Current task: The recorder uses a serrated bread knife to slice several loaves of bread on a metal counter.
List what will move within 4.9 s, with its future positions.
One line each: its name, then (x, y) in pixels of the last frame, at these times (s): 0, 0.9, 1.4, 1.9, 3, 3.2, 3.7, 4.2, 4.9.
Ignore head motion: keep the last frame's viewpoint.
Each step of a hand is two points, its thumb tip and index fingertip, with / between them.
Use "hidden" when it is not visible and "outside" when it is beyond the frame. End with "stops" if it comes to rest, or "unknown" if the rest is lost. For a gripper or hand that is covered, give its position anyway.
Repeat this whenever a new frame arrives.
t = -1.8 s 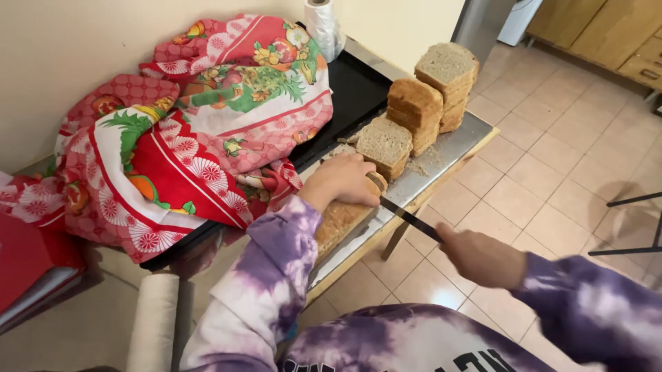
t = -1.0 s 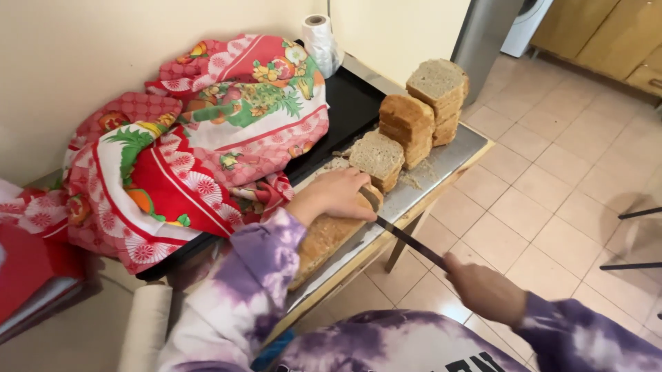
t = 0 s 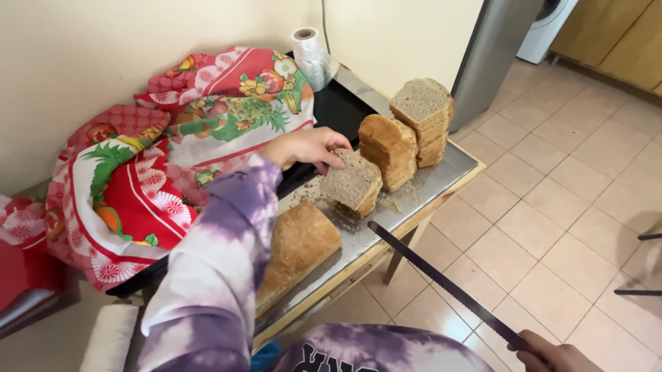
long serrated bread knife: (453, 290) (343, 227) (305, 219) (300, 196) (297, 210) (332, 245) (328, 250) (327, 250) (334, 261)
golden bread loaf: (298, 246) (295, 251) (297, 251) (296, 248) (293, 255) (295, 258) (293, 266) (290, 263) (288, 279)
left hand: (343, 167)/(353, 159) (312, 276)/(274, 236) (314, 270)/(281, 229) (313, 265)/(281, 227) (316, 268)/(281, 214) (317, 275)/(286, 222) (317, 279)/(288, 228) (317, 278)/(285, 226) (320, 264)/(289, 200)
right hand: (520, 354)/(517, 350) (396, 294)/(391, 288) (358, 292)/(351, 276) (347, 273)/(352, 271) (350, 277)/(350, 268) (381, 314)/(387, 308) (376, 315)/(379, 308) (375, 312)/(379, 302) (365, 298)/(367, 285)

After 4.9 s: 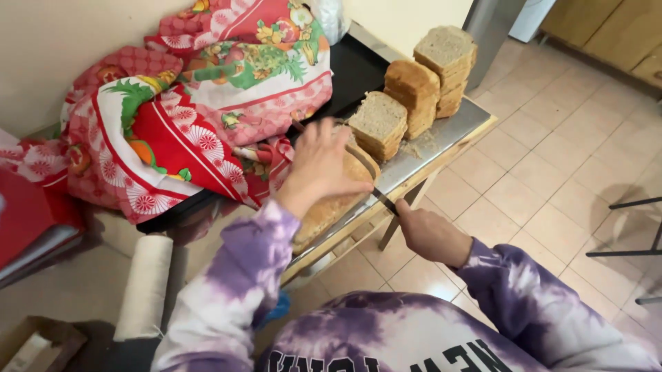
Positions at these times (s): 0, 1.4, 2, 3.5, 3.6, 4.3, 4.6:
long serrated bread knife: (372, 190) (402, 211) (462, 208) (355, 143) (353, 144) (351, 144) (332, 133)
golden bread loaf: (329, 205) (336, 197) (338, 189) (335, 192) (333, 192) stops
bread slice: (364, 159) (376, 164) (386, 117) (385, 106) stops
left hand: (366, 186)/(340, 120) (378, 181)/(368, 161) (376, 110)/(383, 102) (364, 203)/(326, 164) stops
right hand: (403, 223)/(403, 212) (464, 263)/(460, 254) (552, 268)/(533, 251) (408, 221)/(410, 214) (406, 221)/(406, 213) (399, 222)/(405, 213) (387, 201)/(390, 198)

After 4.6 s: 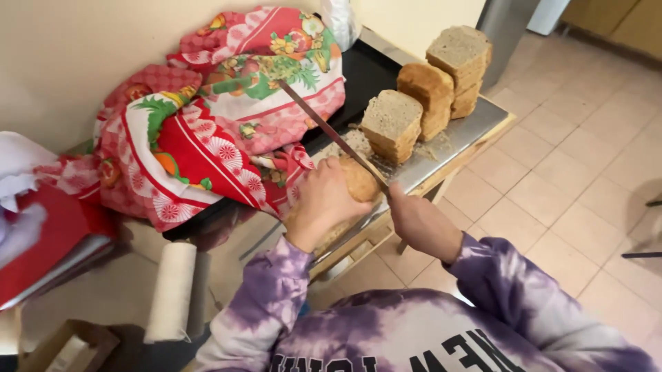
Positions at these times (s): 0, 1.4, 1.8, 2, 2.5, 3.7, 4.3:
long serrated bread knife: (339, 141) (364, 178) (366, 181) (387, 202) (386, 206) (419, 223) (472, 220)
bread slice: hidden (369, 165) (369, 165) (369, 165) (378, 175) (381, 169) (397, 114)
left hand: (371, 205)/(334, 168) (370, 200)/(336, 161) (375, 204)/(336, 153) (386, 190)/(376, 136) (380, 199)/(377, 169) (388, 191)/(375, 160) (383, 107)/(394, 93)
right hand: (395, 206)/(398, 203) (418, 229)/(417, 221) (414, 233)/(417, 224) (413, 235)/(417, 225) (420, 234)/(418, 222) (481, 269)/(481, 260) (541, 270)/(544, 267)

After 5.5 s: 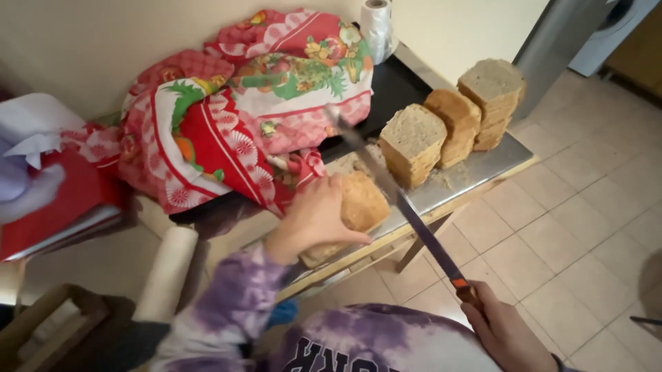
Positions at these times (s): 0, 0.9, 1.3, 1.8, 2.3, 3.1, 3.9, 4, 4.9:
long serrated bread knife: (401, 205) (346, 147) (349, 156) (345, 161) (355, 183) (381, 216) (379, 211) (381, 218) (387, 228)
golden bread loaf: (343, 215) (345, 214) (345, 218) (344, 215) (343, 219) (345, 227) (344, 226) (345, 227) (342, 231)
left hand: (368, 238)/(336, 180) (365, 231)/(338, 186) (366, 233)/(339, 187) (367, 232)/(339, 183) (367, 234)/(340, 182) (385, 232)/(363, 154) (379, 229)/(363, 174) stops
right hand: (466, 302)/(465, 289) (392, 251)/(400, 241) (392, 256)/(400, 245) (395, 259)/(403, 252) (401, 272)/(410, 265) (421, 296)/(431, 289) (418, 281)/(427, 273) (421, 284)/(430, 277) (432, 294)/(443, 288)

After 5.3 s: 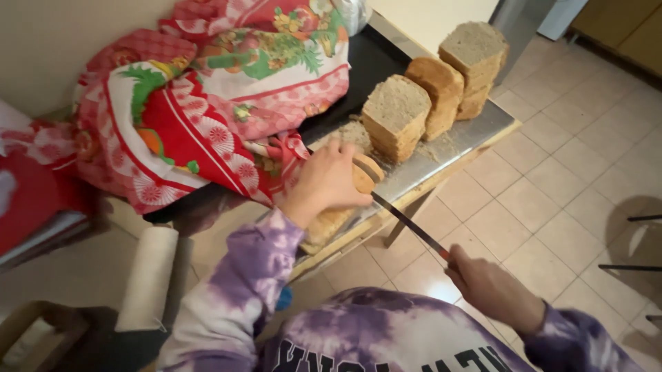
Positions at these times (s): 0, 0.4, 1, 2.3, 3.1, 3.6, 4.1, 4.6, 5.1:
long serrated bread knife: (393, 212) (382, 205) (417, 225) (406, 228) (360, 160) (320, 144) (324, 149) (325, 168) (329, 178)
left hand: (367, 200)/(349, 147) (366, 201)/(349, 144) (362, 167)/(358, 148) (348, 138)/(354, 134) (344, 230)/(303, 166) (350, 230)/(307, 187) (348, 229)/(308, 187) (348, 228)/(311, 184) (348, 226)/(308, 178)
right hand: (446, 271)/(454, 261) (434, 263)/(441, 254) (476, 281)/(480, 272) (455, 290)/(458, 279) (427, 263)/(431, 260) (381, 251)/(384, 239) (381, 252)/(386, 238) (387, 260)/(393, 249) (392, 263)/(399, 252)

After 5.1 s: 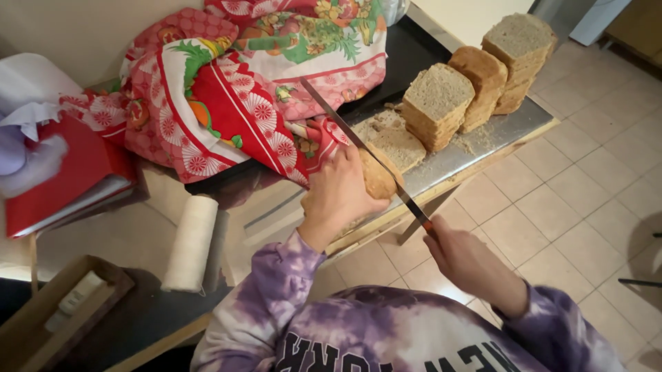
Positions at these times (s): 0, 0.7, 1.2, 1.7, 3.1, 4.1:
long serrated bread knife: (368, 155) (373, 166) (396, 194) (396, 197) (411, 215) (473, 247)
golden bread loaf: (357, 188) (356, 188) (356, 194) (355, 200) (356, 203) (338, 205)
bread slice: hidden (390, 167) (390, 167) (397, 174) (397, 173) (391, 148)
left hand: (386, 201)/(349, 152) (387, 200)/(352, 156) (390, 200)/(376, 129) (387, 202)/(386, 157) (396, 202)/(388, 152) (376, 138)/(387, 125)
right hand: (426, 242)/(433, 232) (424, 242)/(429, 233) (417, 237)/(424, 229) (425, 243)/(434, 233) (456, 270)/(464, 262) (571, 321)/(569, 311)

